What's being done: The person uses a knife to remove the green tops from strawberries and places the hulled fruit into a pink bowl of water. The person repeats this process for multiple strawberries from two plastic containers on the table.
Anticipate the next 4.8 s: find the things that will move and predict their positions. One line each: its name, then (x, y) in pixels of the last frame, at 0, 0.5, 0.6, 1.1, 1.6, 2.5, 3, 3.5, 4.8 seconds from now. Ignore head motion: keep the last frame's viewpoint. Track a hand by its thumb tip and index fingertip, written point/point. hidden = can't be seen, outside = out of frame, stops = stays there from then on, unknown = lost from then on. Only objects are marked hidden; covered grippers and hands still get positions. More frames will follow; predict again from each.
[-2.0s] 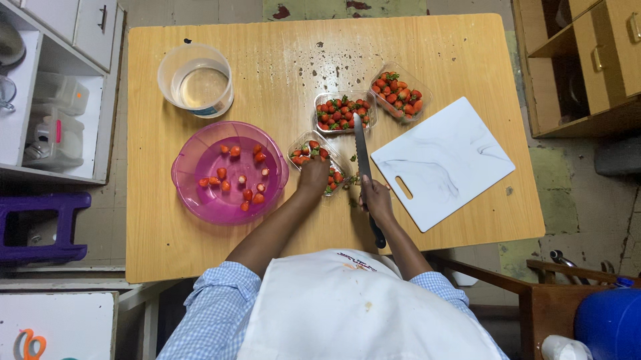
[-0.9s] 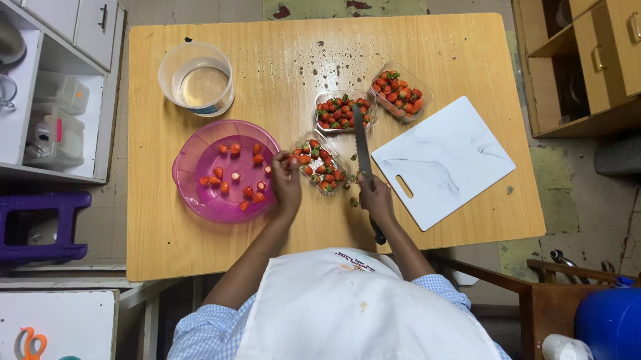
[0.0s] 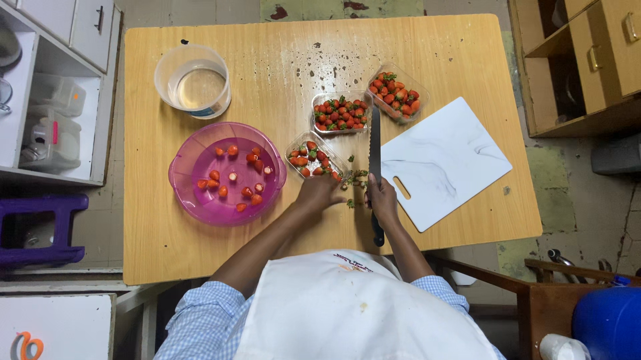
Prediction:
serrated knife with black handle: (376, 174) (377, 180) (377, 182) (376, 181) (369, 182) (353, 168) (362, 176) (377, 174) (371, 174)
clear plastic strawberry punnet: (316, 163) (280, 109) (258, 89) stops
clear plastic strawberry punnet: (340, 114) (340, 114) (340, 114) (324, 152) (321, 163) stops
left hand: (343, 198)/(336, 186) (297, 139)/(287, 129) (302, 133)/(298, 121) (333, 171)/(333, 161) (320, 156)/(322, 152) (339, 176)/(341, 171) (319, 163)/(323, 161) (332, 163)/(331, 156) (323, 159)/(323, 155)
right hand: (370, 175)/(367, 190) (373, 180)/(368, 195) (373, 180)/(368, 195) (372, 179)/(368, 195) (365, 183)/(360, 195) (339, 181)/(346, 183) (352, 179)/(351, 190) (369, 174)/(367, 186) (373, 170)/(361, 189)

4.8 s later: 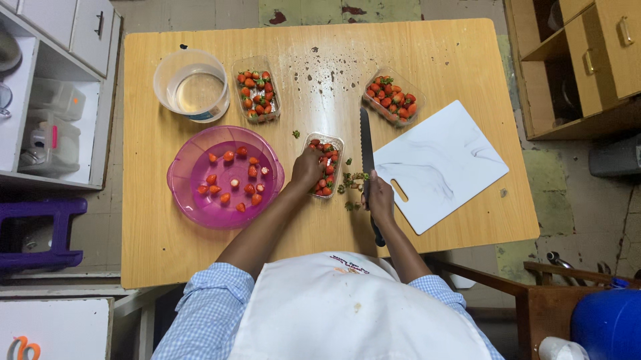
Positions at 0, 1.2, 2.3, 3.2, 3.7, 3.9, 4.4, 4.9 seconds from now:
serrated knife with black handle: (371, 176) (351, 185) (362, 180) (354, 179) (370, 175) (362, 179) (351, 169) (345, 182)
left hand: (323, 161)/(323, 158) (344, 182)/(333, 175) (329, 175)/(327, 165) (301, 165)/(308, 166) (293, 167)/(293, 158) (331, 187)/(326, 184) (331, 175)/(336, 168) (331, 177)/(334, 172)
right hand: (374, 172)/(362, 191) (348, 183)/(349, 200) (354, 184)/(356, 193) (343, 178)/(352, 193) (365, 174)/(361, 191) (358, 178)/(356, 194) (337, 183)/(346, 188) (336, 182)/(344, 196)

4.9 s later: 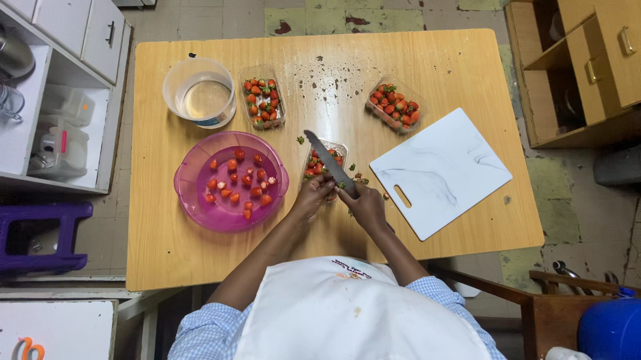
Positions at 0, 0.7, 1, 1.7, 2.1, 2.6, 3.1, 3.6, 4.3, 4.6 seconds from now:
serrated knife with black handle: (349, 187) (347, 186) (371, 185) (358, 185) (350, 188) (356, 194) (361, 191) (380, 185) (360, 181) (356, 190)
red strawberry: hidden hidden hidden (341, 179) (337, 184) (272, 171) hidden hidden hidden hidden
left hand: (334, 182)/(337, 178) (330, 184)/(330, 177) (281, 168)/(276, 158) (338, 178)/(341, 170) (339, 190)/(339, 180) (284, 173)/(278, 167) (335, 178)/(332, 169) (339, 184)/(334, 177) (345, 187)/(350, 176) (343, 190)/(347, 181)
right hand: (339, 187)/(348, 201) (340, 189)/(348, 205) (376, 174)/(365, 203) (350, 188)/(351, 188) (340, 189)/(342, 192) (354, 184)/(352, 206) (361, 182)/(357, 200) (372, 180)/(368, 191) (344, 190)/(350, 188) (346, 190)/(346, 198)

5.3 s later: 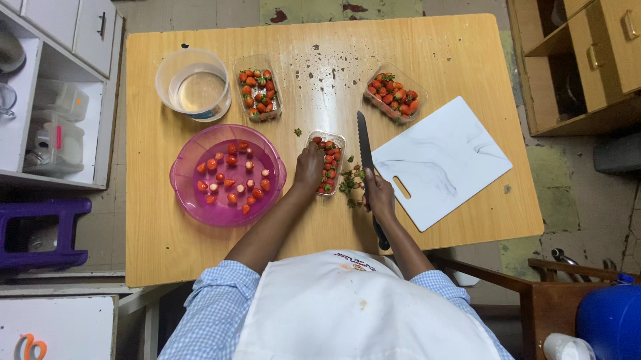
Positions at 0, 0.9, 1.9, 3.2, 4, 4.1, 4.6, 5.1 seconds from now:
serrated knife with black handle: (371, 179) (353, 178) (368, 180) (348, 180) (383, 182) (379, 184) (365, 183) (348, 168)
left hand: (317, 160)/(317, 158) (340, 181)/(343, 170) (326, 173)/(329, 167) (341, 176)/(342, 167) (256, 168)/(254, 161) (270, 160)/(269, 156) (329, 184)/(329, 184) (334, 168)/(341, 165)
right hand: (369, 169)/(364, 189) (343, 175)/(348, 191) (362, 178)/(363, 190) (341, 179)/(341, 191) (373, 175)/(374, 192) (371, 176)/(371, 192) (359, 182)/(358, 193) (336, 179)/(341, 180)

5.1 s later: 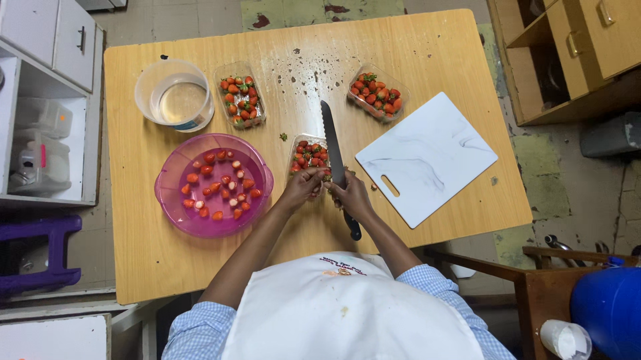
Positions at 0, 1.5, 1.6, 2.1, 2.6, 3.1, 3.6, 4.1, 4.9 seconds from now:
serrated knife with black handle: (338, 170) (368, 183) (364, 183) (335, 172) (333, 184) (376, 181) (357, 181) (340, 168) (340, 185)
left hand: (324, 171)/(331, 167) (321, 169)/(323, 154) (322, 167)/(325, 158) (328, 180)/(324, 169) (331, 191)/(324, 186) (322, 165)/(326, 162) (324, 165)/(321, 162) (324, 172)/(330, 167) (325, 181)/(318, 175)
right hand: (327, 181)/(332, 182) (359, 178)/(362, 195) (357, 179)/(359, 196) (328, 178)/(331, 183) (328, 185)/(337, 204) (369, 171)/(369, 190) (352, 178)/(352, 193) (333, 175)/(337, 182) (335, 185)/(341, 205)

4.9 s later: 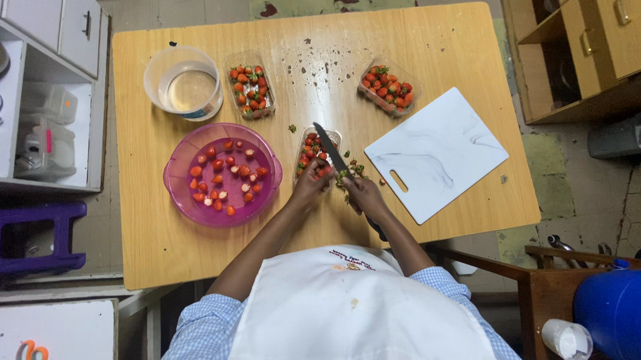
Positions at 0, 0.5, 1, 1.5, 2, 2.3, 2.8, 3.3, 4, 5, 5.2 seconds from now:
serrated knife with black handle: (349, 180) (378, 176) (367, 183) (365, 174) (353, 170) (351, 182) (366, 184) (374, 176) (360, 162) (349, 169) (360, 170)
red strawberry: hidden hidden hidden (334, 157) (336, 175) (335, 177) hidden hidden hidden hidden hidden
red strawberry: hidden hidden hidden hidden hidden hidden hidden hidden (335, 156) (331, 163) (312, 147)
left hand: (334, 175)/(326, 169) (248, 175)/(245, 167) (324, 145)/(323, 148) (339, 157)/(328, 147) (339, 180)/(337, 167) (337, 186)/(336, 169) (325, 155)/(323, 157) (319, 149)/(321, 138) (334, 153)/(337, 152) (334, 161)/(332, 162) (320, 148)/(321, 146)
right hand: (344, 180)/(348, 200) (365, 173)/(373, 192) (357, 179)/(364, 198) (359, 174)/(358, 187) (340, 176)/(344, 181) (343, 182)/(342, 190) (364, 177)/(363, 201) (367, 173)/(371, 189) (352, 169)/(358, 177) (343, 169)/(346, 188) (354, 167)/(355, 188)

